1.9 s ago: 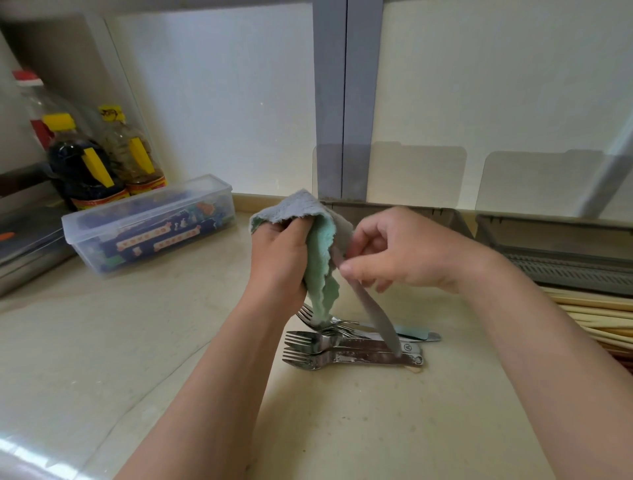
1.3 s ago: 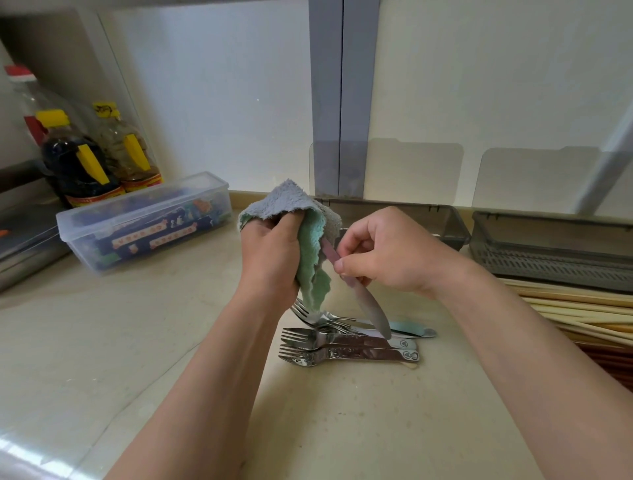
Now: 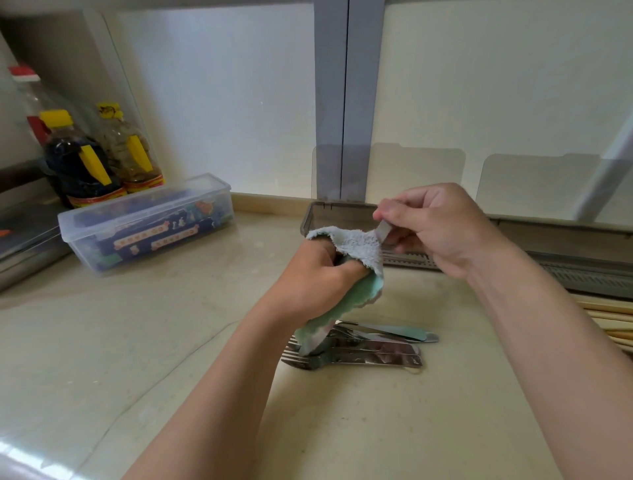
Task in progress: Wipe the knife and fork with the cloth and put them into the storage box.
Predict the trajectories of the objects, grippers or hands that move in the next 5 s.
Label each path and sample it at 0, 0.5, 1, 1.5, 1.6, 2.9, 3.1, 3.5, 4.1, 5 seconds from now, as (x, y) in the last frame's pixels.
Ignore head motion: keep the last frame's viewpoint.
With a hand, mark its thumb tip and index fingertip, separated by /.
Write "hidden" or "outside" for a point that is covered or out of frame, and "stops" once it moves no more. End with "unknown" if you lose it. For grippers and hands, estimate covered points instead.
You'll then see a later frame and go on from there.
green and gray cloth: (351, 272) (340, 271) (307, 259) (310, 258) (311, 259) (331, 254) (331, 251) (328, 248) (314, 242) (354, 274)
steel table knife: (362, 255) (387, 233) (394, 225) (383, 241) (381, 247) hidden hidden hidden hidden hidden
blue-handled fork: (371, 330) (371, 330) (371, 330) (371, 330) (371, 330) (382, 232) (351, 276) (338, 283) (324, 265) (360, 262)
left hand: (369, 260)/(373, 271) (350, 259)/(350, 275) (305, 234)/(311, 240) (309, 233)/(314, 238) (309, 234)/(315, 238) (330, 225)/(341, 234) (335, 221)/(349, 234) (329, 227)/(335, 228) (305, 212)/(315, 223) (361, 261)/(367, 271)
right hand: (378, 207)/(376, 219) (440, 181)/(435, 193) (446, 201)/(454, 210) (446, 228)/(435, 219) (450, 228)/(433, 213) (383, 215)/(395, 195) (349, 244)/(368, 214) (340, 266)/(349, 249) (332, 291)/(340, 300) (370, 211)/(370, 214)

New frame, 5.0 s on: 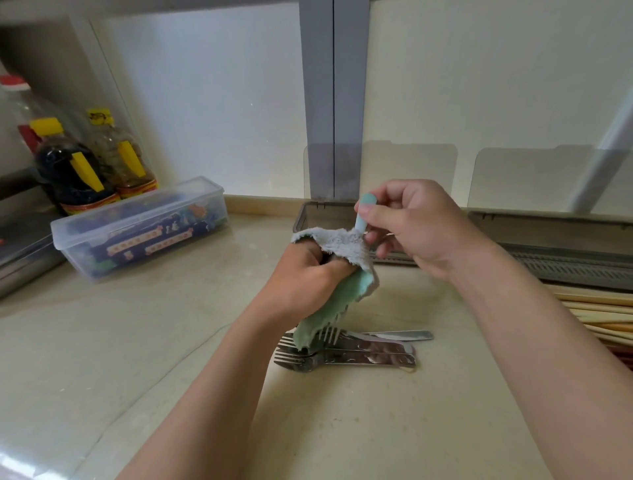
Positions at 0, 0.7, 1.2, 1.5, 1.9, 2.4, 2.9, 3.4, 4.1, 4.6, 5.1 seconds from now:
green and gray cloth: (345, 274) (335, 274) (312, 258) (311, 255) (315, 256) (316, 257) (326, 257) (325, 260) (321, 251) (315, 245) (331, 260)
blue-handled fork: (348, 262) (370, 223) (387, 223) (380, 231) hidden hidden hidden hidden hidden hidden hidden
steel fork: (349, 345) (349, 345) (349, 345) (349, 345) (349, 345) (341, 344) (355, 278) (342, 295) (326, 278) (316, 267) (328, 262)
left hand: (352, 260)/(357, 270) (344, 266)/(343, 277) (313, 231)/(321, 239) (309, 229)/(315, 234) (313, 228)/(318, 235) (315, 229)/(322, 233) (329, 237)/(336, 244) (339, 236)/(342, 256) (317, 221)/(325, 236) (310, 219)/(321, 233) (339, 239)/(347, 248)
right hand: (359, 210)/(359, 213) (412, 177)/(411, 177) (430, 218)/(438, 206) (430, 227)/(421, 224) (374, 304)/(374, 298) (369, 351)/(376, 337) (367, 242)/(369, 232) (332, 253)/(356, 237) (338, 301)/(345, 306) (328, 285)/(324, 293) (354, 231)/(352, 245)

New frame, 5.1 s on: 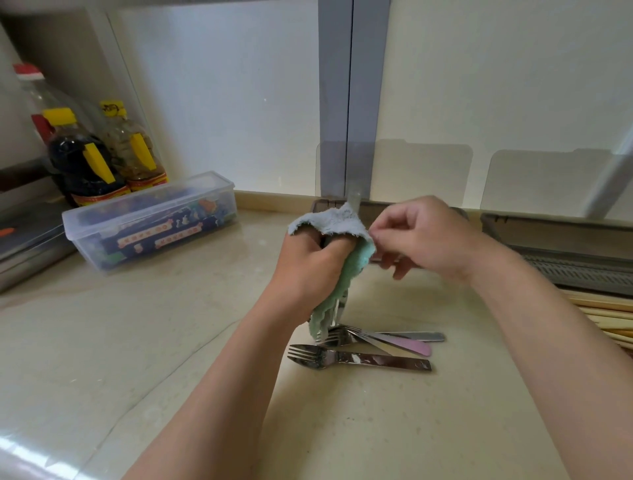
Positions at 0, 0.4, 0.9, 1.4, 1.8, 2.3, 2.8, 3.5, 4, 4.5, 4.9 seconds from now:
green and gray cloth: (346, 257) (363, 272) (358, 279) (331, 262) (327, 259) (332, 259) (337, 262) (346, 262) (341, 254) (332, 247) (341, 249)
steel fork: (346, 259) (370, 254) (395, 230) (414, 210) (400, 235) (396, 254) stops
pink-handled fork: (375, 336) (375, 336) (375, 336) (375, 336) (375, 336) (375, 336) (380, 335) (385, 255) (353, 281) (345, 271) (340, 250)
left hand: (355, 237)/(363, 246) (372, 255)/(372, 271) (380, 260)/(375, 273) (334, 232)/(340, 244) (328, 229)/(335, 235) (335, 233)/(338, 240) (338, 237)/(341, 244) (350, 240)/(356, 245) (343, 228)/(352, 238) (326, 220)/(338, 232) (334, 222)/(347, 231)
right hand: (370, 230)/(368, 243) (393, 189)/(391, 211) (436, 170)/(425, 187) (450, 195)/(454, 199) (443, 230)/(438, 232) (400, 321)/(408, 311) (391, 356)/(393, 335) (392, 233)/(390, 222) (356, 260)/(363, 240) (351, 305)/(357, 314) (343, 285)/(346, 299)

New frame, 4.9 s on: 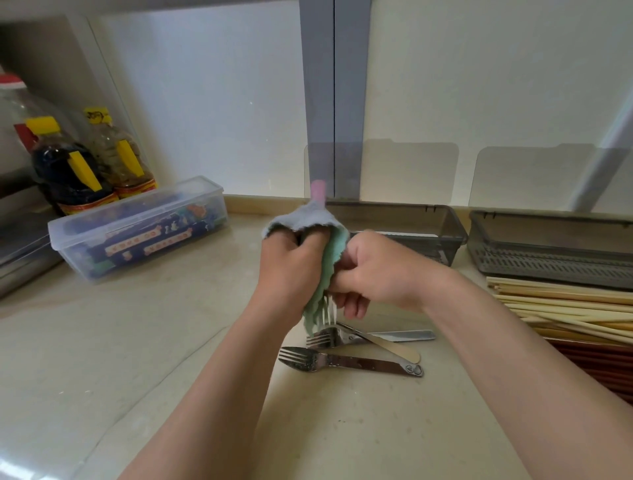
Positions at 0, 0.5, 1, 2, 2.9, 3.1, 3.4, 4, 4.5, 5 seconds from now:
green and gray cloth: (327, 250) (350, 276) (345, 297) (316, 270) (319, 267) (320, 266) (321, 265) (336, 261) (324, 252) (311, 243)
pink-handled fork: (322, 252) (350, 259) (373, 244) (388, 222) hidden hidden hidden hidden hidden hidden
cream-handled fork: (368, 336) (368, 336) (368, 336) (368, 336) (368, 336) (368, 336) (367, 335) (371, 243) (337, 284) (318, 273)
left hand: (320, 223)/(333, 233) (356, 256)/(362, 268) (363, 280)/(364, 290) (310, 242)/(317, 258) (311, 234)/(316, 242) (314, 233)/(318, 243) (315, 234)/(319, 245) (335, 229)/(335, 252) (321, 224)/(335, 239) (297, 209)/(311, 229)
right hand: (331, 286)/(334, 301) (372, 220)/(369, 224) (396, 200)/(404, 205) (429, 213)/(434, 210) (371, 299)/(379, 294) (368, 351)/(376, 332) (375, 341)/(378, 335) (373, 219)/(378, 192) (340, 262)/(334, 220) (326, 305)/(343, 324)

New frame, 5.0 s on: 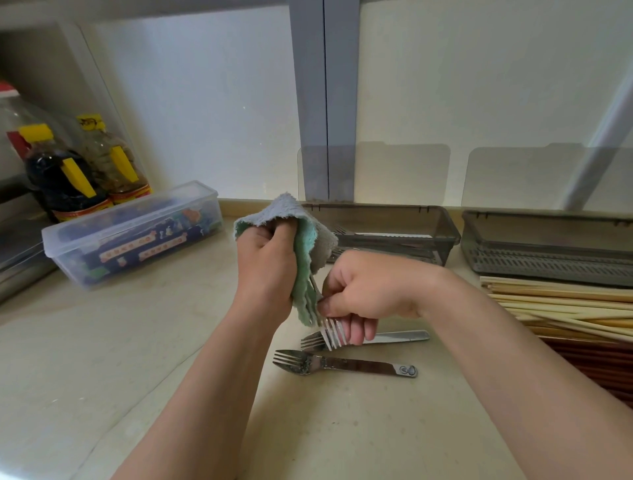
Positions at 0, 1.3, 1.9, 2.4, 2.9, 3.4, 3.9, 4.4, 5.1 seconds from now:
green and gray cloth: (305, 245) (335, 266) (344, 280) (319, 269) (313, 260) (310, 259) (313, 259) (314, 258) (312, 277)
cream-handled fork: (310, 275) (334, 257) (372, 228) (391, 211) (382, 231) hidden hidden hidden hidden
plain steel fork: (367, 338) (367, 338) (367, 338) (367, 338) (367, 338) (367, 338) (367, 338) (364, 339) (361, 221)
left hand: (290, 212)/(304, 232) (340, 250)/(348, 264) (350, 269)/(359, 279) (320, 238)/(331, 250) (305, 230)/(315, 238) (303, 229)/(312, 236) (305, 230)/(314, 239) (306, 231)/(313, 239) (303, 241)/(321, 248)
right hand: (320, 307)/(337, 326) (360, 221)/(350, 226) (396, 181)/(403, 193) (430, 196)/(445, 187) (434, 234)/(425, 233) (385, 351)/(382, 330) (388, 346)/(389, 331) (329, 351)/(341, 333) (367, 217)/(378, 214)

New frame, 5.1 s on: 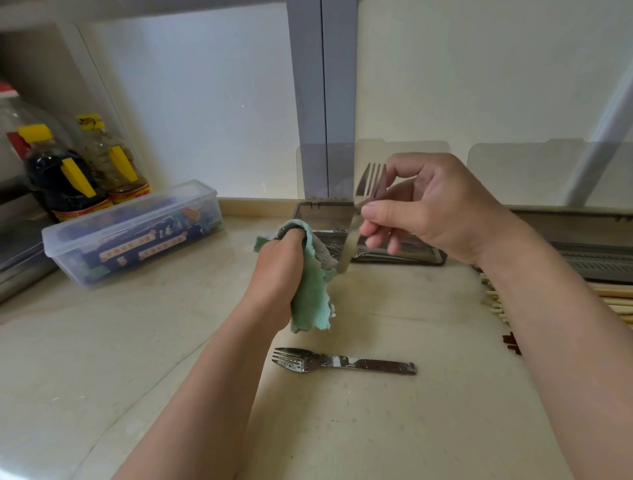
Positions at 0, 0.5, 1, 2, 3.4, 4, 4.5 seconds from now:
green and gray cloth: (311, 275) (301, 266) (294, 248) (346, 276) (310, 259) (302, 250) (302, 253)
plain steel fork: (357, 218) (321, 263) (303, 275) (352, 258) (376, 244) hidden hidden
steel fork with engraved handle: (344, 362) (344, 362) (344, 362) (344, 362) (344, 362) (344, 362) (384, 206)
left hand: (302, 240)/(319, 246) (301, 235)/(316, 240) (281, 222)/(291, 237) (354, 267)/(358, 280) (301, 221)/(317, 242) (288, 219)/(300, 231) (284, 214)/(296, 231)
right hand: (365, 214)/(376, 211) (348, 280)/(342, 274) (321, 304)/(341, 323) (370, 207)/(378, 218) (418, 227)/(404, 229) (321, 370)/(329, 355) (397, 190)/(399, 183)

